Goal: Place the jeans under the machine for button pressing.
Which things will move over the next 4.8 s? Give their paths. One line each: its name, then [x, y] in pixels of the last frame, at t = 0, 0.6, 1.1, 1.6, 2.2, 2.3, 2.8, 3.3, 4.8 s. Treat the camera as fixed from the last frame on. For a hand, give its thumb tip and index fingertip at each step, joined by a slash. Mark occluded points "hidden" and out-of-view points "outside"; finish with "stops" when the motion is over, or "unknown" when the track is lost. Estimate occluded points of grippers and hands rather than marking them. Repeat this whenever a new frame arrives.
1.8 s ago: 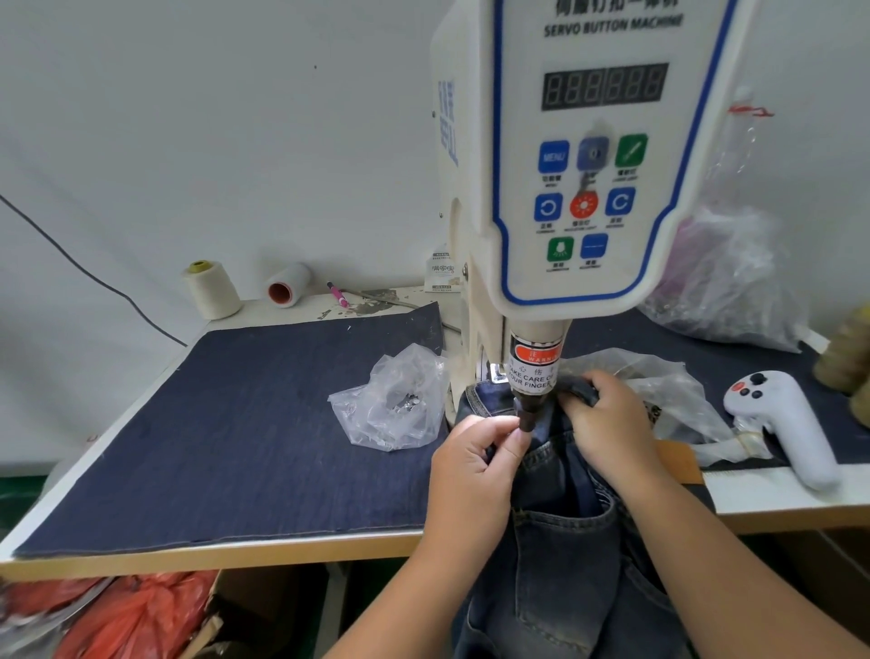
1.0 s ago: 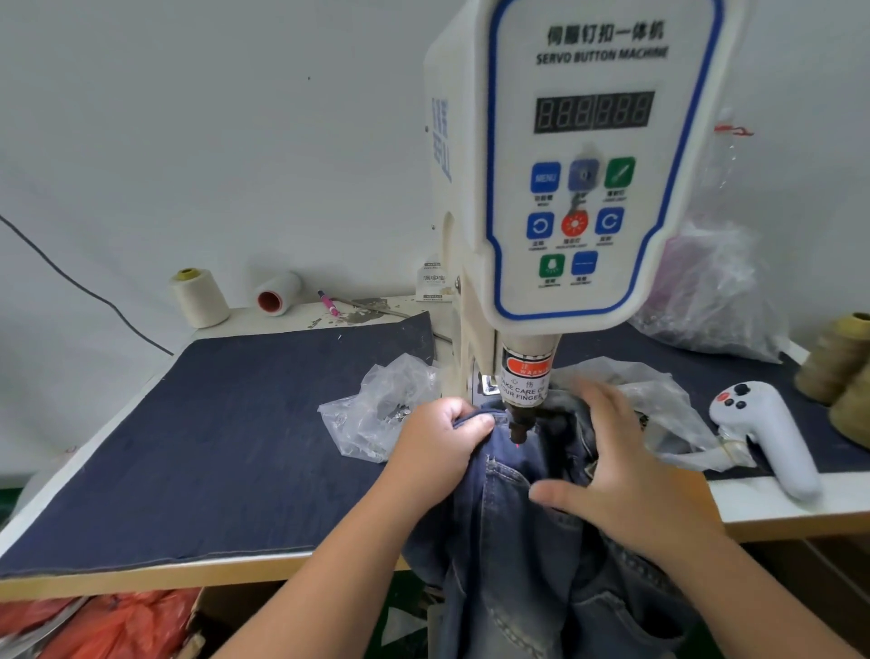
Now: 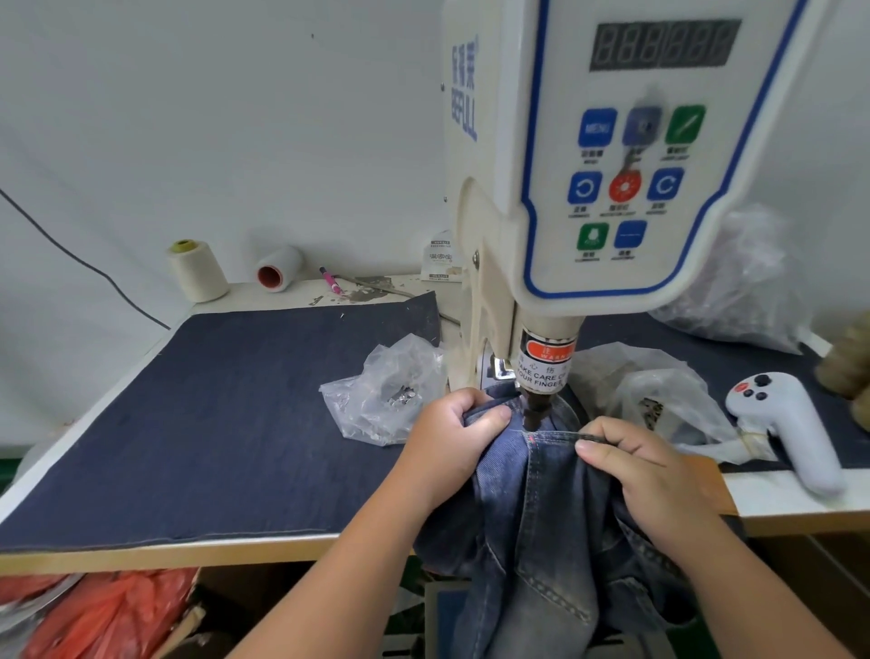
left hand: [506, 407]/[505, 417] [502, 411]/[506, 415] [493, 404]/[488, 426] [505, 407]/[484, 422] [512, 438]/[512, 423] [501, 437]/[507, 423] [506, 429]/[515, 393] [522, 484]/[530, 466] [481, 441]/[488, 435]
right hand: [572, 443]/[585, 470] [578, 449]/[583, 474] [550, 450]/[564, 436] [570, 420]/[559, 397] [554, 368]/[545, 365] [554, 368]/[548, 367] [567, 486]/[527, 437] [554, 416]/[546, 386] [546, 422]/[545, 403]

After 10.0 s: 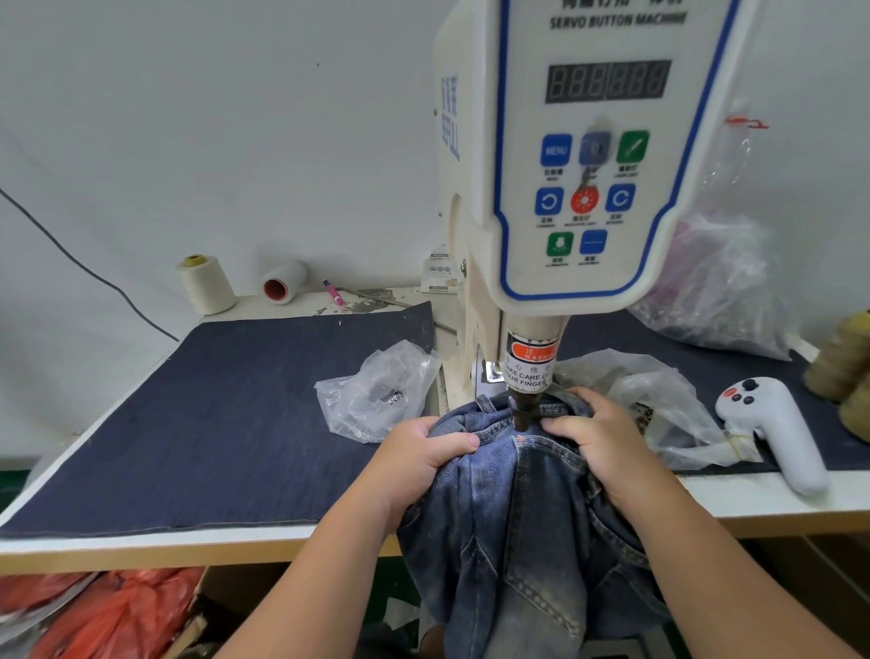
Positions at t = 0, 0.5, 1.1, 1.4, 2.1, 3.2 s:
left hand: [480, 440]/[485, 435] [480, 442]/[485, 435] [480, 443]/[484, 436] [481, 441]/[484, 436] [478, 442]/[484, 437] [484, 468]/[497, 464]
right hand: [538, 423]/[536, 394] [538, 423]/[534, 391] [540, 424]/[536, 402] [539, 424]/[536, 400] [540, 425]/[534, 394] [558, 454]/[551, 428]

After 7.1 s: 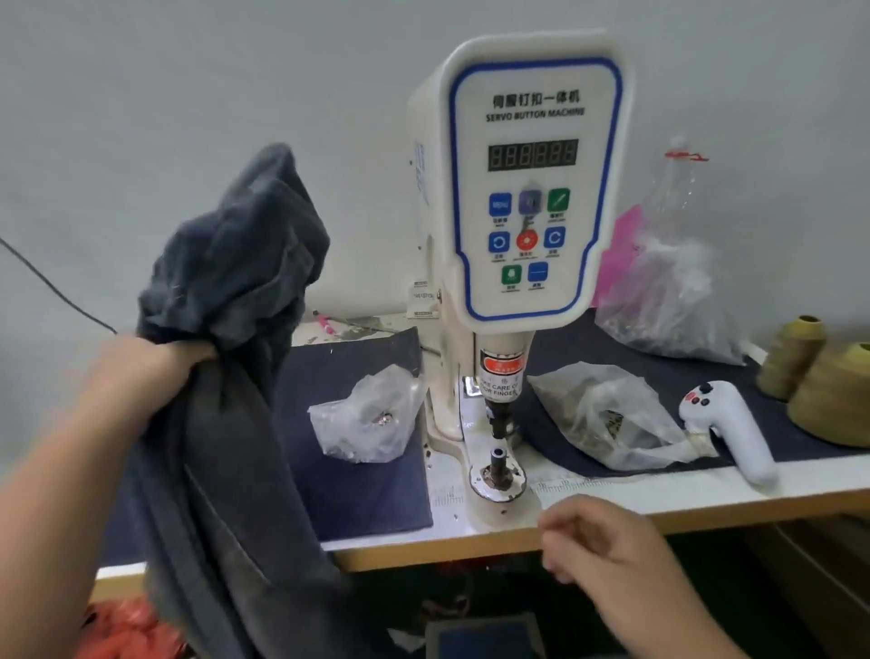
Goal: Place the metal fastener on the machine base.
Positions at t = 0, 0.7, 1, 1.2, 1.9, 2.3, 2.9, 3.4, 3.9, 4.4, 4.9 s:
blue denim jeans: [224, 414] [243, 459] stops
left hand: [214, 350]/[182, 355] [345, 419]/[356, 405] [381, 412]/[391, 410] [387, 414]/[395, 413] [389, 386]/[388, 398] [485, 439]/[490, 453] [497, 444]/[504, 454] [391, 453]/[396, 446] [335, 471]/[343, 466] [388, 406]/[398, 400] [432, 457]/[435, 460]
right hand: [532, 557]/[527, 549] [615, 419]/[607, 430] [618, 424]/[612, 436] [622, 423]/[619, 440] [622, 424]/[624, 440] [624, 425]/[624, 438] [625, 425]/[623, 438] [631, 428]/[631, 450] stops

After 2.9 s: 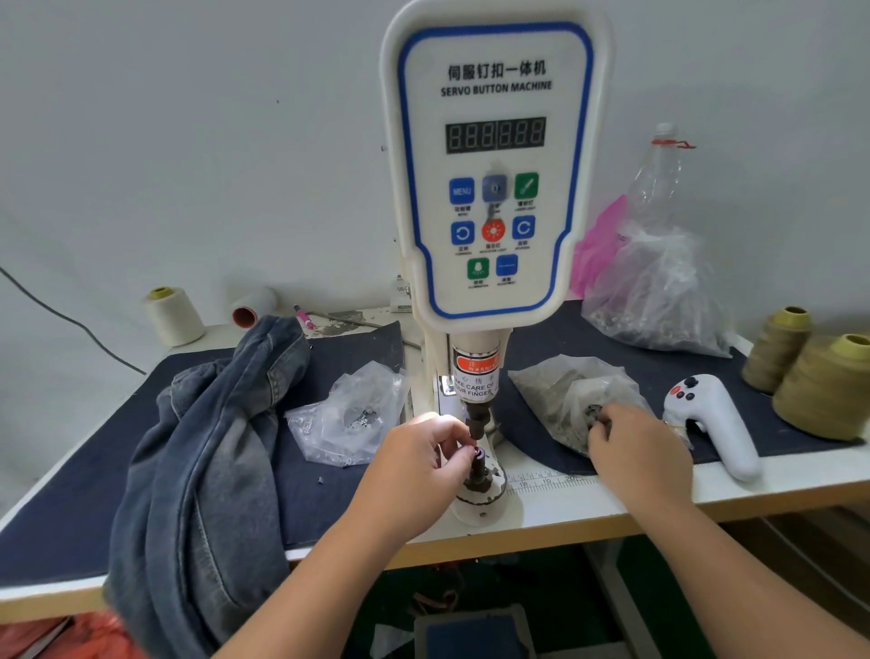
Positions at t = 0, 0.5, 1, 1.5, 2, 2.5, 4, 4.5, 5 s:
left hand: [475, 444]/[480, 456] [367, 455]/[372, 447] [309, 474]/[318, 469] [365, 405]/[375, 398] [410, 457]/[414, 460] [405, 441]/[412, 441] [402, 442]/[411, 443] [417, 455]/[425, 458] [441, 428]/[446, 438]

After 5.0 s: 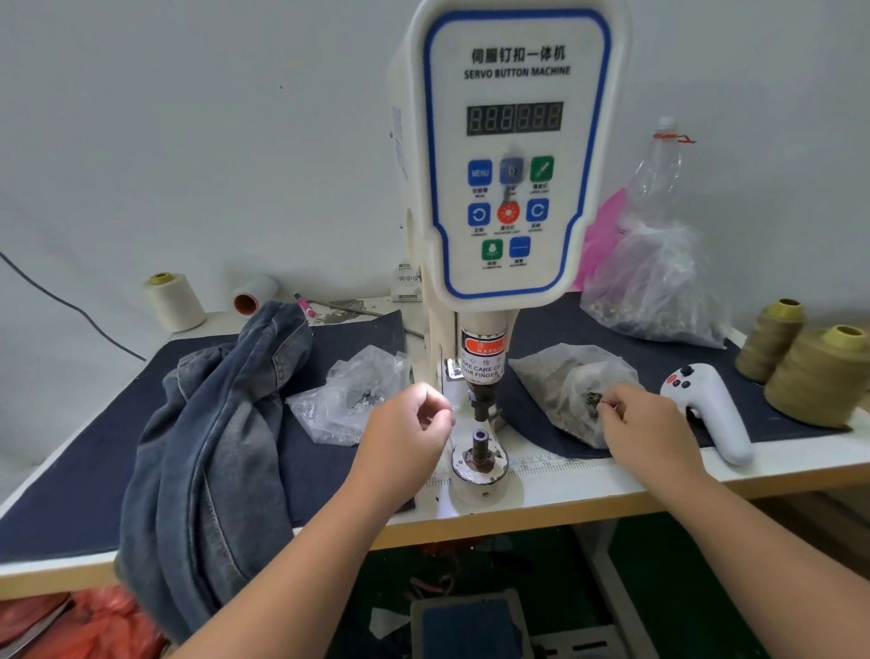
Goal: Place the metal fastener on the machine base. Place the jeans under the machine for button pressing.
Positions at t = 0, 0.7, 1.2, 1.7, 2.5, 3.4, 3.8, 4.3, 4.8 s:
blue denim jeans: [211, 451] [211, 451] [211, 451] [211, 451] [211, 451] [241, 469] [235, 452] [319, 397] [397, 484]
small metal rivet cap: [447, 413] [482, 425] [481, 423] [481, 423] [482, 421] hidden hidden hidden hidden
left hand: [445, 411]/[450, 420] [475, 435]/[464, 400] [452, 445]/[455, 402] [452, 440]/[456, 395] [447, 438]/[457, 400] [270, 374]/[209, 359] [235, 358]/[216, 345] [280, 438]/[278, 366] [449, 610]/[423, 540]
right hand: [608, 403]/[603, 414] [608, 413]/[601, 422] [608, 413]/[602, 424] [605, 409]/[604, 418] [607, 405]/[612, 426] [610, 403]/[620, 439] [610, 407]/[620, 440] [459, 467]/[445, 386] [470, 530]/[440, 425]

